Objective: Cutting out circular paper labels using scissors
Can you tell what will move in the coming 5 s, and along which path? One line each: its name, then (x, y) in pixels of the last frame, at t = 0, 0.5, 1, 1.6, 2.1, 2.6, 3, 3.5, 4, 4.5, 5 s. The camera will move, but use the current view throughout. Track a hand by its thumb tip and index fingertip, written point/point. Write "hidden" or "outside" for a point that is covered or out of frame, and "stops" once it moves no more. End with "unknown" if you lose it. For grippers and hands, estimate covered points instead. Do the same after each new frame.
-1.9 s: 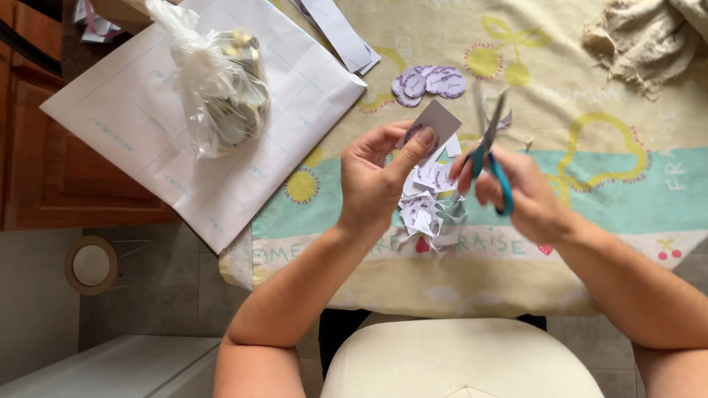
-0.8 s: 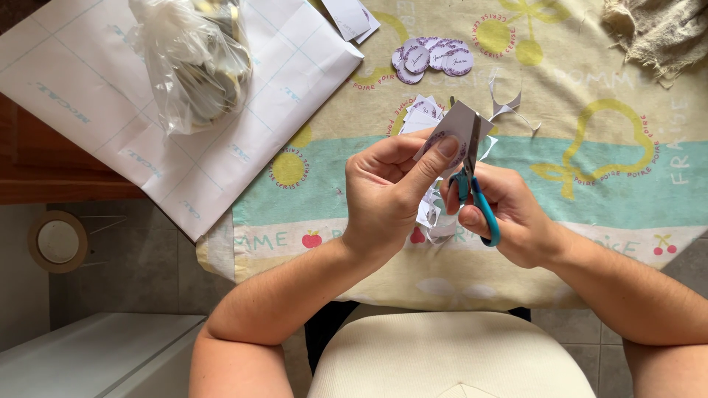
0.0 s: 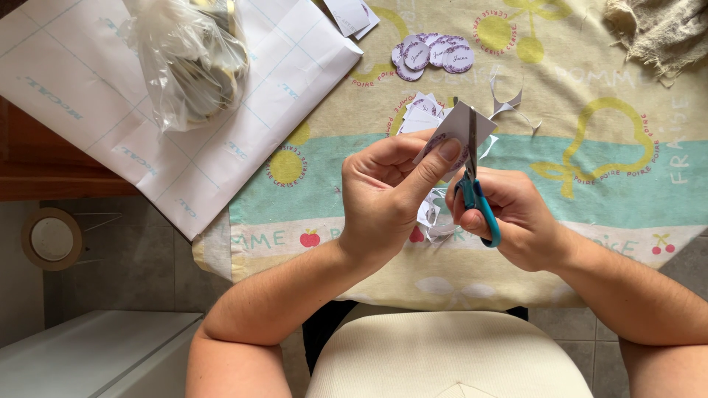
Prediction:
teal-handled scissors: (471, 177) (476, 177) (480, 181) (484, 185) (491, 177) (492, 178) (495, 180) (497, 181) (494, 181) (495, 180) (500, 184)
paper label with purple wreath: (457, 139) (460, 145) (464, 153) (469, 157) (474, 156) (474, 157) (471, 160) (472, 161) (471, 163) (469, 163) (470, 169)
left hand: (452, 148)/(448, 154) (457, 159)/(455, 171) (461, 161)/(458, 176) (467, 169)/(461, 177) (464, 173)/(455, 192) (462, 175)/(454, 189) (465, 175)/(455, 193) (464, 176)/(457, 187) (469, 178)/(463, 203) (467, 178)/(457, 200) (472, 181)/(464, 199)
right hand: (457, 212)/(454, 223) (479, 222)/(463, 220) (484, 229)/(470, 224) (491, 233)/(483, 228) (491, 225)/(465, 219) (494, 225)/(475, 219) (496, 231)/(487, 224) (501, 231)/(497, 225) (492, 226)/(472, 214) (497, 229)/(487, 221) (504, 234)/(501, 225)

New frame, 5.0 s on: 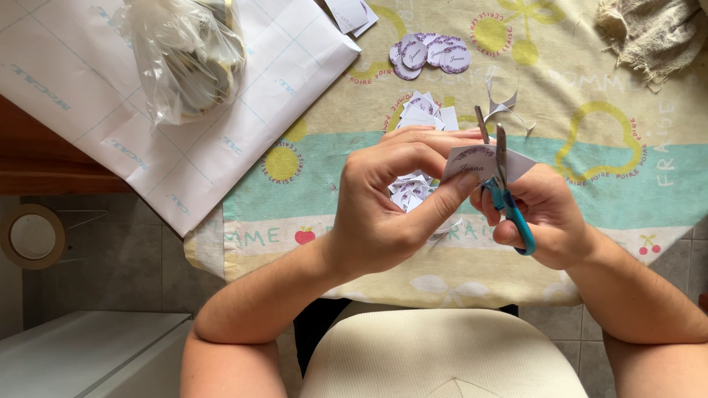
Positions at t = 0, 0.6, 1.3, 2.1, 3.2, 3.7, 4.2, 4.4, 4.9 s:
left hand: (475, 177)/(466, 195) (480, 180)/(479, 196) (481, 188)/(474, 203) (480, 180)/(470, 195) (471, 172)/(458, 191) (478, 186)/(473, 202) (478, 185)/(457, 206) (477, 189)/(464, 204) (486, 187)/(478, 201)
right hand: (503, 232)/(498, 224) (496, 230)/(474, 210) (504, 235)/(492, 220) (505, 232)/(505, 223) (507, 231)/(512, 219) (510, 234)/(480, 210) (515, 238)/(503, 218) (515, 239)/(503, 221) (500, 235)/(476, 212)

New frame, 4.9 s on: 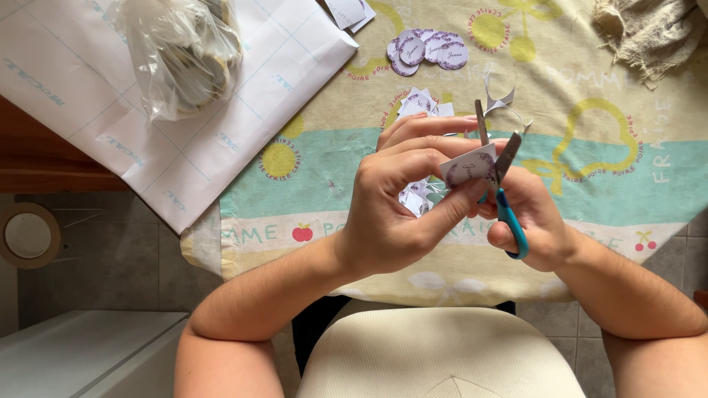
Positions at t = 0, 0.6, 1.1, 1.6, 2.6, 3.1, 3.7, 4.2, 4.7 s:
teal-handled scissors: (496, 184) (499, 186) (499, 183) (503, 180) (510, 180) (509, 185) (514, 180) (494, 183) (495, 188)
paper label with purple wreath: (470, 168) (469, 168) (472, 168) (473, 163) (479, 161) (481, 168) (486, 158) (468, 169) (466, 170)
left hand: (485, 185)/(477, 199) (481, 186)/(470, 201) (479, 183)/(472, 206) (476, 180)/(465, 196) (477, 182)/(461, 200) (477, 186)/(454, 205) (477, 178)/(456, 190) (482, 180)/(476, 199) (481, 186)/(459, 207)
right hand: (499, 233)/(475, 210) (506, 235)/(501, 219) (507, 233)/(486, 212) (512, 229)/(505, 218) (518, 230)/(511, 218) (519, 236)/(501, 216) (520, 226)/(517, 217) (499, 234)/(458, 199) (502, 236)/(498, 221)

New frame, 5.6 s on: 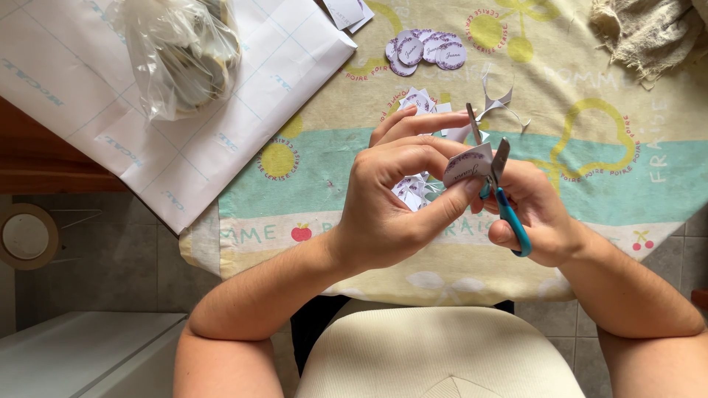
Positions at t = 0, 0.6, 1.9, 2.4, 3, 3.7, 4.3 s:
left hand: (476, 182)/(461, 201) (474, 183)/(460, 196) (476, 181)/(465, 200) (476, 181)/(455, 199) (475, 173)/(468, 185) (473, 172)/(466, 200) (473, 175)/(469, 194)
right hand: (500, 231)/(467, 203) (503, 226)/(494, 215) (508, 230)/(475, 206) (512, 230)/(508, 217) (489, 226)/(485, 227) (492, 226)/(477, 212) (502, 228)/(497, 215)

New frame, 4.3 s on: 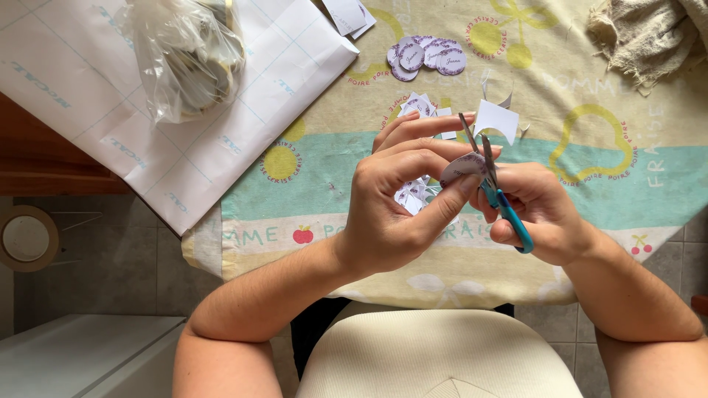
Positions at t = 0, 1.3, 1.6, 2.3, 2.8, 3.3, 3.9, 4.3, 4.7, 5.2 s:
left hand: (474, 178)/(469, 197) (478, 183)/(468, 201) (482, 189)/(480, 207) (477, 185)/(475, 197) (472, 185)/(465, 207) (473, 180)/(465, 210) (472, 180)/(458, 202) (472, 179)/(462, 196) stops
right hand: (502, 231)/(497, 218) (506, 236)/(499, 220) (508, 241)/(463, 209) (512, 235)/(501, 224) (508, 237)/(477, 221) (499, 234)/(475, 216) (502, 233)/(497, 224) (503, 235)/(503, 227) (504, 235)/(506, 227) (503, 238)/(508, 227)

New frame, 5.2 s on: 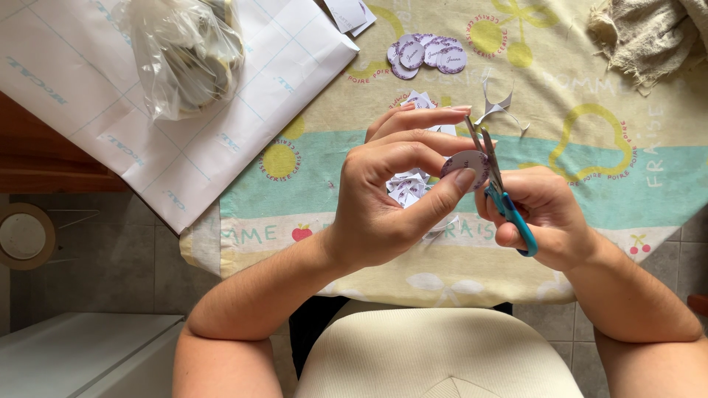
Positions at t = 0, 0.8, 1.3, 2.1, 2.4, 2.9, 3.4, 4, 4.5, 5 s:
teal-handled scissors: (496, 186) (495, 186) (552, 163) (549, 144) (547, 142) (566, 114) (499, 27) (508, 77) (498, 81) (456, 106)
paper label with purple wreath: (465, 170) (459, 167) (478, 175) (499, 152) (496, 156) (492, 148) (459, 58) stops
left hand: (472, 175)/(462, 193) (464, 169)/(447, 189) (483, 184)/(471, 191) (489, 175)/(480, 137) (487, 173)/(474, 143) (488, 172)/(474, 143) (394, 61)/(379, 49) (406, 136)/(431, 96) (408, 136)/(409, 109) (425, 130)/(428, 118)
right hand: (505, 237)/(509, 226) (501, 235)/(507, 223) (512, 208)/(496, 199) (496, 172)/(507, 173) (498, 167)/(510, 166) (518, 146)/(519, 152) (472, 52)/(484, 66) (484, 103)/(483, 96) (469, 111)/(481, 113) (453, 126)/(463, 125)

